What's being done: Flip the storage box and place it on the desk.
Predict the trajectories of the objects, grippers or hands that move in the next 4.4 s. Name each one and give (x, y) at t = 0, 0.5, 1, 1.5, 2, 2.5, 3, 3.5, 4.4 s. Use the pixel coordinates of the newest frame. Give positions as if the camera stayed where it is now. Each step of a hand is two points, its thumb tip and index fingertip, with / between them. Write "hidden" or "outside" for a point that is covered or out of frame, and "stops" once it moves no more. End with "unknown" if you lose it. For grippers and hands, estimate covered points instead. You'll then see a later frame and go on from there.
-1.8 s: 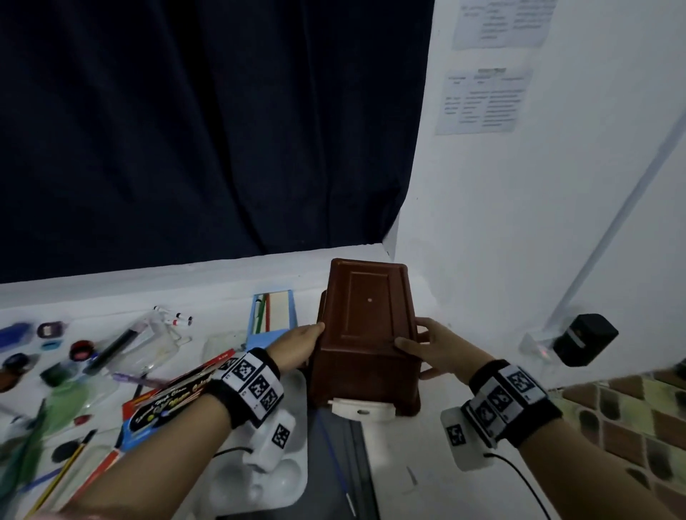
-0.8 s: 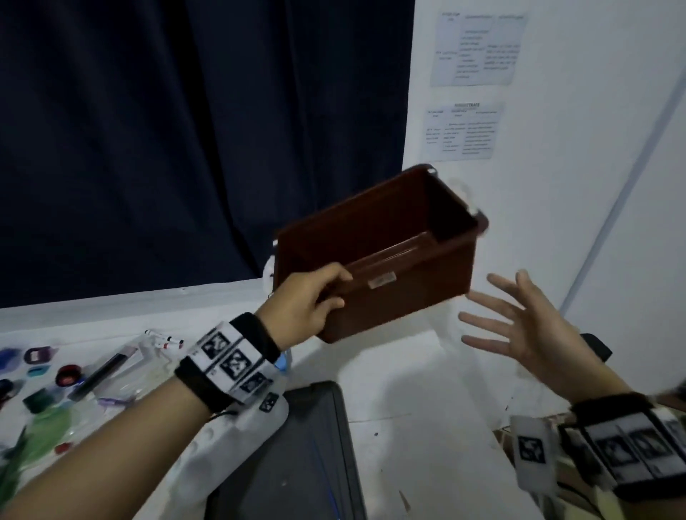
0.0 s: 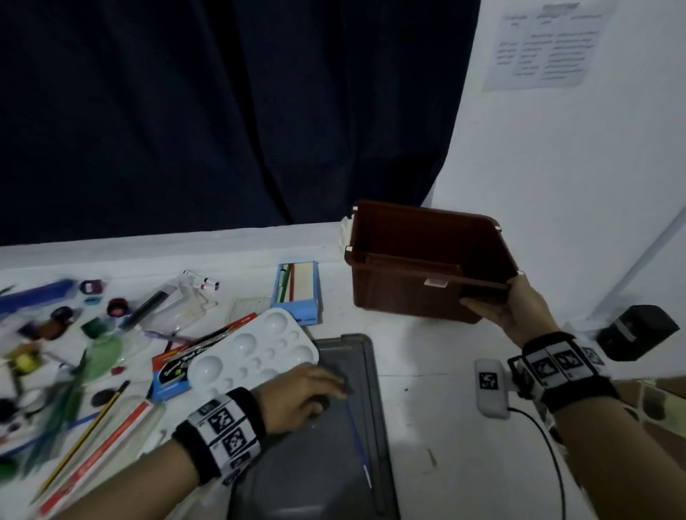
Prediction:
brown storage box: (429, 261) (415, 281) (432, 287) (468, 264) (571, 216) (499, 234) (412, 288) (411, 288) (407, 271)
grey storage box lid: (316, 440) (316, 440) (283, 462) (252, 439) (403, 264) (418, 307) (413, 345) (417, 344) (411, 318)
white paint palette: (253, 354) (216, 343) (180, 341) stops
blue paintbrush: (358, 440) (264, 363) (238, 359) stops
left hand: (322, 402)/(345, 392) (246, 381)/(258, 357) (243, 405)/(229, 407) (255, 351)/(247, 370) (399, 327)/(396, 306) (409, 349)/(413, 325) (345, 356)/(339, 335) (373, 327)/(365, 320) (362, 297)/(356, 299)
right hand: (506, 276)/(490, 272) (492, 299)/(475, 288) (502, 325)/(493, 311) (554, 316)/(537, 304) (653, 285)/(658, 268) (600, 279)/(585, 262) (507, 301)/(491, 297) (516, 277)/(491, 306) (502, 254)/(478, 272)

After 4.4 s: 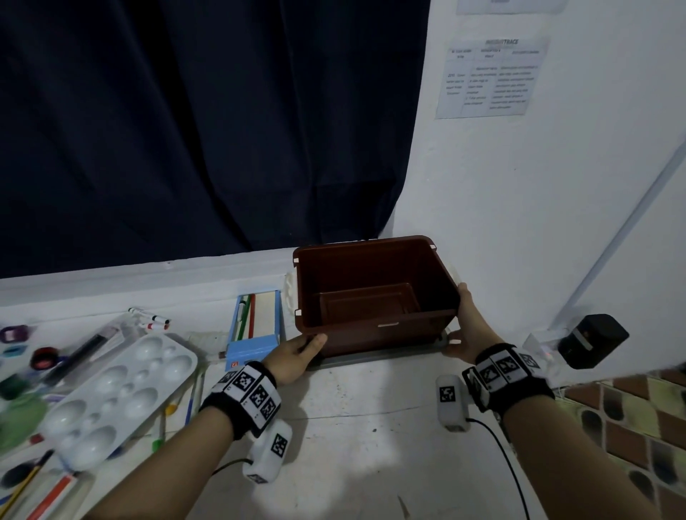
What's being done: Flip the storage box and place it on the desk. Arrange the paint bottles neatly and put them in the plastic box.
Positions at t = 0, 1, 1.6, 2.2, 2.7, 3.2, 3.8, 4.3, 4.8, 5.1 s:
white paint palette: (118, 399) (118, 399) (205, 376) (293, 438) (301, 431) stops
left hand: (323, 334)/(318, 333) outside outside outside/(44, 485) outside outside outside outside outside outside
right hand: (462, 281)/(441, 299) (111, 433)/(127, 439) (207, 393)/(199, 388) (306, 517)/(294, 502) (110, 509)/(97, 498) (37, 507)/(70, 458) (31, 455)/(41, 448) outside outside outside

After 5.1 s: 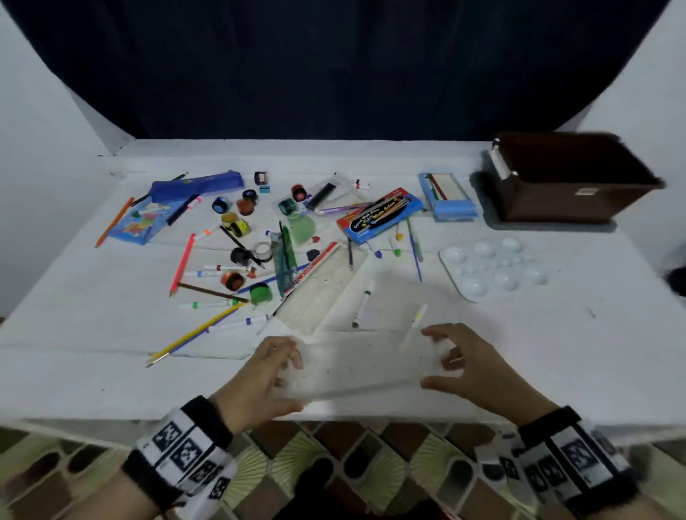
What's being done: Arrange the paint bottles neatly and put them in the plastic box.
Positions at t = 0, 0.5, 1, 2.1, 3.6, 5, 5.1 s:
clear plastic paint box: (362, 365) (382, 352) (385, 341) (394, 314) (400, 322) stops
orange paint bottle: (233, 280) (233, 280) (233, 280) (233, 280) (324, 296) (338, 308) (337, 308)
light green paint bottle: (260, 293) (260, 293) (260, 293) (260, 293) (374, 303) (348, 330) (347, 330)
left hand: (307, 410)/(304, 366) (334, 376)/(327, 324) (336, 371)/(331, 320) (349, 341)/(339, 291) (325, 313)/(333, 289) (339, 317)/(344, 297) (338, 318)/(345, 298)
right hand: (420, 385)/(421, 333) (439, 378)/(444, 323) (444, 372)/(447, 320) (440, 331)/(448, 273) (367, 315)/(357, 294) (351, 338)/(348, 320) (350, 338)/(345, 318)

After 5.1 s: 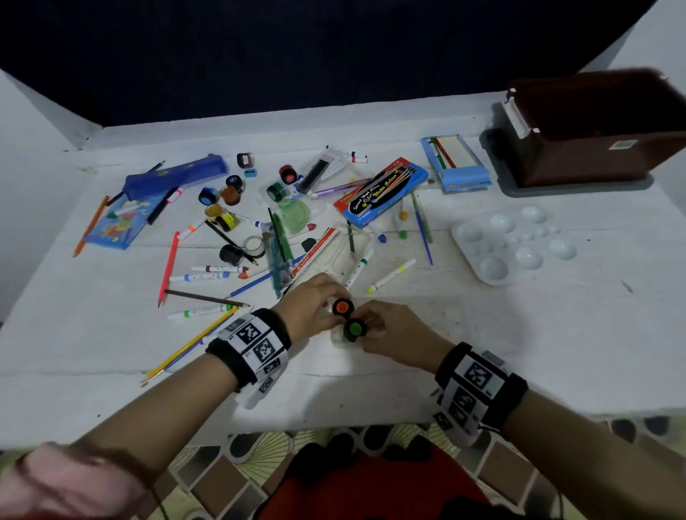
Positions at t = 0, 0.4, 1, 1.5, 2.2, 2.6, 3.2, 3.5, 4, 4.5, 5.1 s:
white paint bottle: (253, 246) (253, 246) (253, 246) (253, 246) (253, 246) (253, 246) (253, 246) (253, 246) (253, 246) (267, 240) (287, 232)
left hand: (344, 319)/(350, 295) (336, 316)/(349, 295) (346, 317)/(353, 297) (341, 313)/(357, 296) (342, 314)/(358, 300) (338, 314)/(355, 301) (343, 317)/(358, 301) (340, 317)/(353, 300) (343, 319)/(352, 303) (251, 258)/(257, 248) (239, 252)/(238, 242)
right hand: (359, 341)/(352, 319) (351, 341)/(346, 319) (348, 338)/(348, 319) (358, 329)/(336, 319) (341, 337)/(351, 320) (340, 344)/(352, 323) (356, 338)/(357, 325) (342, 336)/(347, 323) (346, 338)/(351, 324) (294, 252)/(294, 243) (284, 247)/(268, 222)

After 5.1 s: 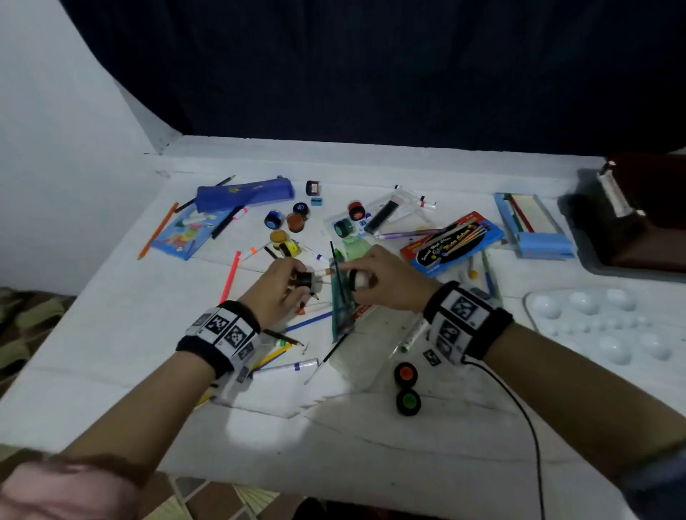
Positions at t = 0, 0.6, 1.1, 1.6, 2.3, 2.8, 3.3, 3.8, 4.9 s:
black paint bottle: (304, 281) (428, 371) (429, 378) (429, 376) (424, 369) stops
white paint bottle: (359, 280) (446, 393) (434, 400) (430, 400) stops
ochre yellow paint bottle: (279, 237) (279, 237) (279, 237) (279, 237) (279, 237) (279, 237) (273, 235) (358, 277) (450, 371)
lemon yellow paint bottle: (289, 248) (289, 248) (289, 248) (289, 248) (289, 248) (287, 249) (284, 250) (405, 292) (455, 399)
left hand: (303, 289)/(304, 278) (431, 387)/(437, 357) (424, 382)/(443, 364) (422, 374)/(442, 365) (419, 364)/(432, 355) (302, 254)/(311, 250) (271, 249)/(275, 230) (356, 295)/(361, 269) (448, 384)/(460, 362)
right hand: (354, 295)/(339, 265) (442, 414)/(451, 403) (438, 414)/(439, 393) (435, 413)/(437, 392) (426, 409)/(439, 395) (373, 259)/(371, 256) (291, 255)/(285, 240) (403, 308)/(396, 284) (456, 410)/(461, 392)

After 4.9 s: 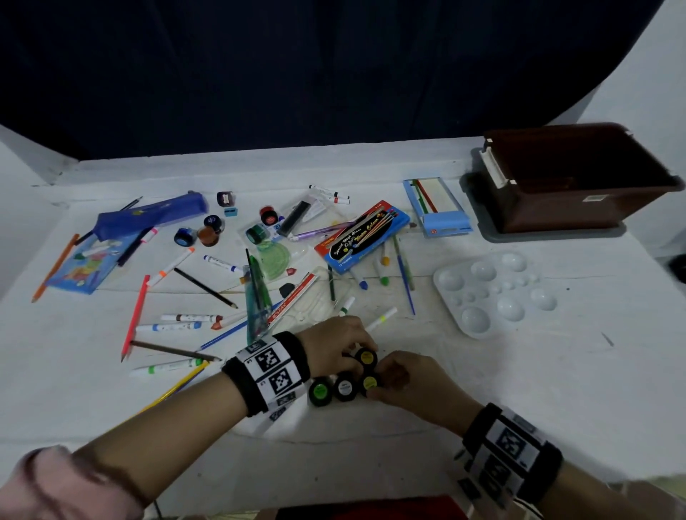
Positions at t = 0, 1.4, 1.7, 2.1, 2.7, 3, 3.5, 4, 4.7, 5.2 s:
dark green paint bottle: (256, 234) (256, 234) (254, 232) (268, 234) (382, 347) (390, 348) (388, 355) (390, 356) (380, 353) hidden
red paint bottle: (268, 215) (268, 215) (277, 219) (291, 224) (412, 350) (403, 374) (394, 381) (397, 381) (386, 379) hidden
left hand: (362, 370)/(375, 347) (247, 238)/(238, 228) (260, 241)/(250, 227) (275, 246)/(277, 229) (387, 363)/(391, 336) (394, 362)/(396, 337) (384, 352)/(399, 338) (386, 349)/(398, 338) (269, 272)/(270, 267) (173, 231)/(176, 221)
right hand: (368, 393)/(375, 376) (283, 220)/(280, 219) (271, 227)/(250, 203) (289, 224)/(282, 209) (405, 369)/(408, 343) (393, 388)/(400, 373) (394, 379)/(400, 380) (392, 381)/(404, 382) (340, 284)/(346, 281) (212, 234)/(211, 228)

